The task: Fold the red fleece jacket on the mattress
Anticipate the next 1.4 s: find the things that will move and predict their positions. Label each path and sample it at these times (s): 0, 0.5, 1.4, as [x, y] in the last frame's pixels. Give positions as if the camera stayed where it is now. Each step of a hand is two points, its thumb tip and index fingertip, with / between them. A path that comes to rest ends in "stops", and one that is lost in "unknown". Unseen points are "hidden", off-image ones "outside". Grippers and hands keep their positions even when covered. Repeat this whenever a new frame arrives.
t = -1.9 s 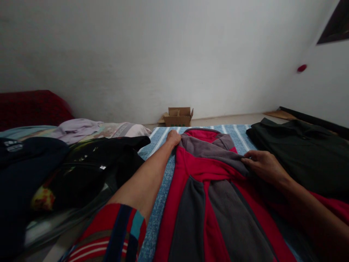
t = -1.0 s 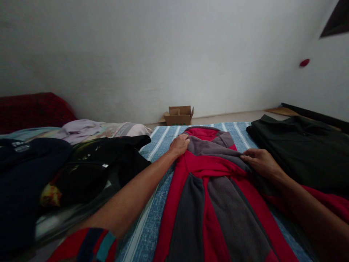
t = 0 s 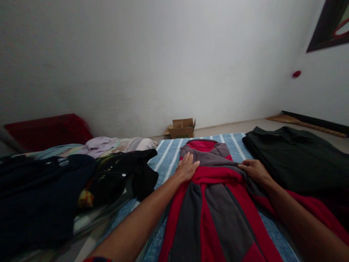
red and grey fleece jacket: [212, 199] [211, 201] outside
left hand: [198, 161]/[192, 155] [201, 171]/[198, 167] outside/[197, 233]
right hand: [238, 165]/[239, 170] [239, 164]/[240, 170] outside

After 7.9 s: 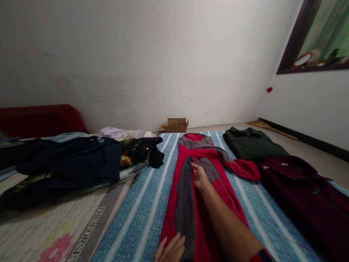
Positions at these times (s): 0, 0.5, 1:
right hand: [190, 166]/[187, 165] [188, 172]/[185, 171] [186, 193]/[186, 188]

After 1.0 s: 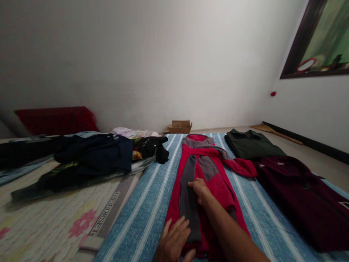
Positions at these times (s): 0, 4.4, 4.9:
red and grey fleece jacket: [202, 184] [200, 171] [199, 173]
left hand: [190, 250]/[193, 234] [187, 149]/[185, 146] [190, 152]/[190, 151]

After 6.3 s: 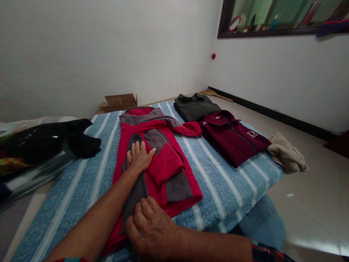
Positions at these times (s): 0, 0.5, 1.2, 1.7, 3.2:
right hand: [131, 241]/[130, 219] [131, 242]/[130, 221] [127, 246]/[125, 224] [130, 241]/[126, 228] outside

